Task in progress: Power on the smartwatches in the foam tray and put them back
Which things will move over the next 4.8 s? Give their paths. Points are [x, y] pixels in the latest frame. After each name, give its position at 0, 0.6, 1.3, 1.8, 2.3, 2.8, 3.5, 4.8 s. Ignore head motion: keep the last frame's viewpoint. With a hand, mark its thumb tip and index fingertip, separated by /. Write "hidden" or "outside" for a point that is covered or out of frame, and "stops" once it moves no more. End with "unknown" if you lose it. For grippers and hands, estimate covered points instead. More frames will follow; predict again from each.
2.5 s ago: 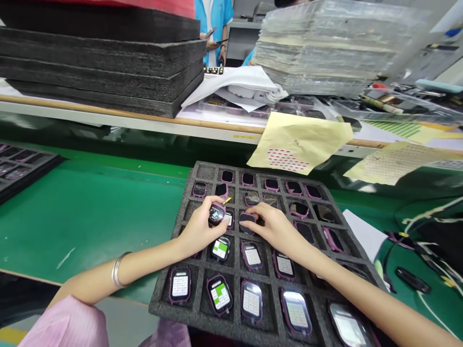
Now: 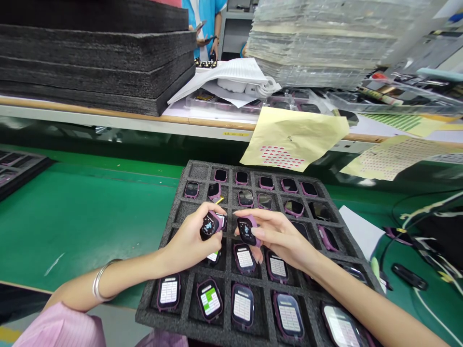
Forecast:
purple smartwatch: [209, 226] [210, 229] [215, 220] [217, 221] [219, 222] [220, 224] [195, 216] [194, 220]
purple smartwatch: [273, 228] [273, 228] [273, 228] [273, 228] [273, 228] [273, 228] [273, 228] [282, 235]
purple smartwatch: [300, 230] [300, 230] [300, 230] [300, 230] [300, 230] [300, 230] [300, 230] [341, 230]
left hand: [218, 232]/[224, 217] [218, 235]/[226, 217] [217, 228]/[223, 206] [219, 230]/[225, 209] [225, 223]/[227, 212] [230, 222]/[228, 213] [201, 224]/[200, 206] [292, 239]/[283, 229]
right hand: [250, 230]/[235, 212] [255, 231]/[238, 212] [249, 227]/[237, 203] [246, 225]/[236, 207] [253, 213]/[239, 210] [247, 221]/[239, 202] [279, 213]/[272, 209] [346, 219]/[331, 213]

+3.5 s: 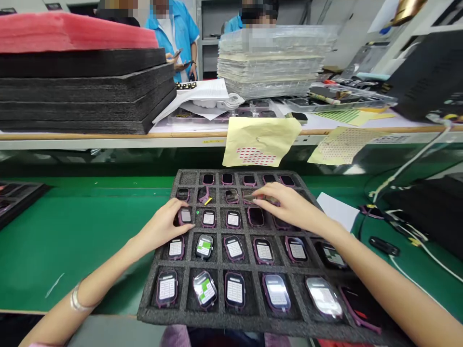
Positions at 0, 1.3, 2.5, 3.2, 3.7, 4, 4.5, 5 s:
purple smartwatch: [256, 217] [266, 223] [257, 210] [260, 214] [260, 213] [260, 213] [258, 209] [259, 209]
purple smartwatch: [281, 221] [303, 207] [292, 216] [287, 216] [288, 218] [288, 218] [290, 217] [285, 218]
left hand: [192, 223]/[190, 208] [271, 225]/[264, 218] [265, 218]/[266, 204] [266, 222]/[270, 207] [267, 221]/[271, 207] [267, 220]/[271, 207] [265, 217]/[271, 205] [267, 219]/[267, 199]
right hand: [255, 203]/[251, 201] [302, 198]/[294, 196] [299, 214]/[281, 200] [292, 217]/[277, 202] [291, 217]/[278, 203] [292, 217]/[278, 204] [295, 218]/[281, 204] [292, 218]/[274, 203]

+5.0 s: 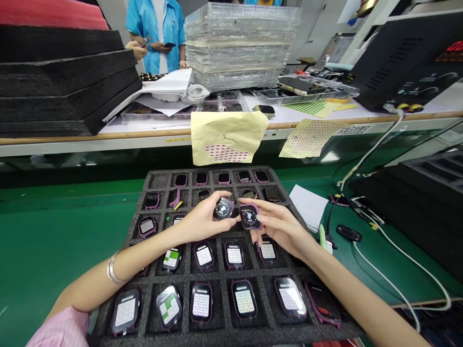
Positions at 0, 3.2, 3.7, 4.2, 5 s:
purple smartwatch: [224, 208] [123, 208] [105, 228] [136, 228] [166, 238]
purple smartwatch: [249, 216] hidden hidden [252, 197] [193, 232]
left hand: [233, 219]/[234, 196] [125, 198]/[123, 203] [96, 212]/[104, 209] [147, 236]/[146, 198] [173, 245]/[180, 228]

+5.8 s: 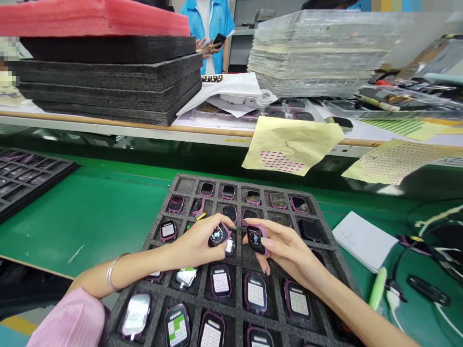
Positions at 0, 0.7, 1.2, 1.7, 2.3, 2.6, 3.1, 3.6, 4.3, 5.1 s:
left hand: [225, 244]/[235, 228] [222, 242]/[231, 227] [222, 240]/[230, 225] [227, 244]/[232, 219] [227, 245]/[235, 224] [227, 246]/[234, 225] [224, 248]/[228, 239] [225, 247]/[230, 233] [224, 246]/[228, 236] [221, 241]/[225, 233]
right hand: [261, 239]/[245, 220] [261, 241]/[246, 221] [264, 242]/[248, 220] [264, 241]/[246, 214] [260, 241]/[251, 219] [260, 243]/[250, 220] [258, 250]/[245, 227] stops

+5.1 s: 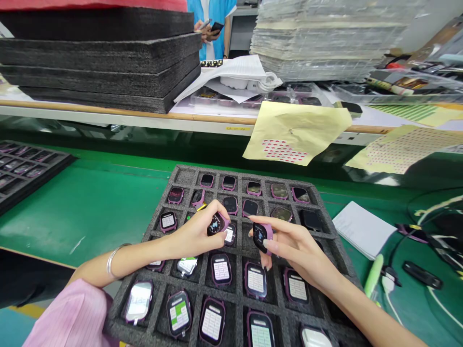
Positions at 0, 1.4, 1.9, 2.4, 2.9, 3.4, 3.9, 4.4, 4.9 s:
purple smartwatch: [215, 225] [227, 228] [225, 230] [216, 227] [216, 229] [215, 229] [216, 231] [215, 228] [217, 226]
left hand: [223, 231]/[226, 223] [228, 235]/[235, 216] [231, 239]/[233, 219] [224, 236]/[229, 222] [223, 237]/[227, 227] [222, 238]/[227, 228] [222, 237]/[227, 229] [222, 236]/[225, 227] [228, 240]/[230, 219]
right hand: [263, 240]/[246, 215] [260, 241]/[247, 217] [260, 241]/[248, 211] [258, 248]/[244, 222] [261, 247]/[244, 221] [262, 248]/[244, 222] [260, 251]/[243, 225] [259, 250]/[244, 224] [263, 243]/[245, 214]

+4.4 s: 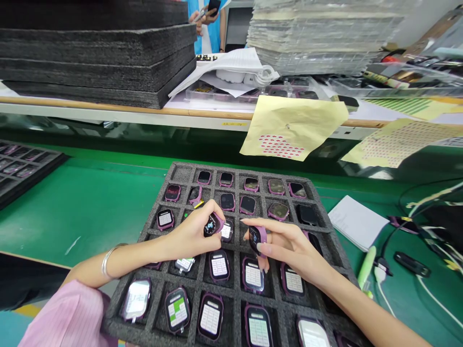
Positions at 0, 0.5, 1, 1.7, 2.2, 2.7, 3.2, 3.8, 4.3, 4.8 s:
purple smartwatch: [212, 225] [214, 223] [223, 226] [214, 223] [213, 229] [212, 234] [216, 226] [215, 226] stops
purple smartwatch: [257, 239] [256, 235] [257, 230] [250, 231] [265, 251] [268, 246] [259, 239] stops
left hand: [219, 232]/[223, 224] [225, 237]/[228, 216] [225, 233]/[234, 214] [225, 231]/[227, 215] unknown
right hand: [257, 245]/[242, 220] [260, 238]/[242, 210] [258, 237]/[243, 208] [258, 235]/[242, 208] [271, 269]/[240, 229] [273, 256]/[243, 223] [262, 241]/[242, 217] stops

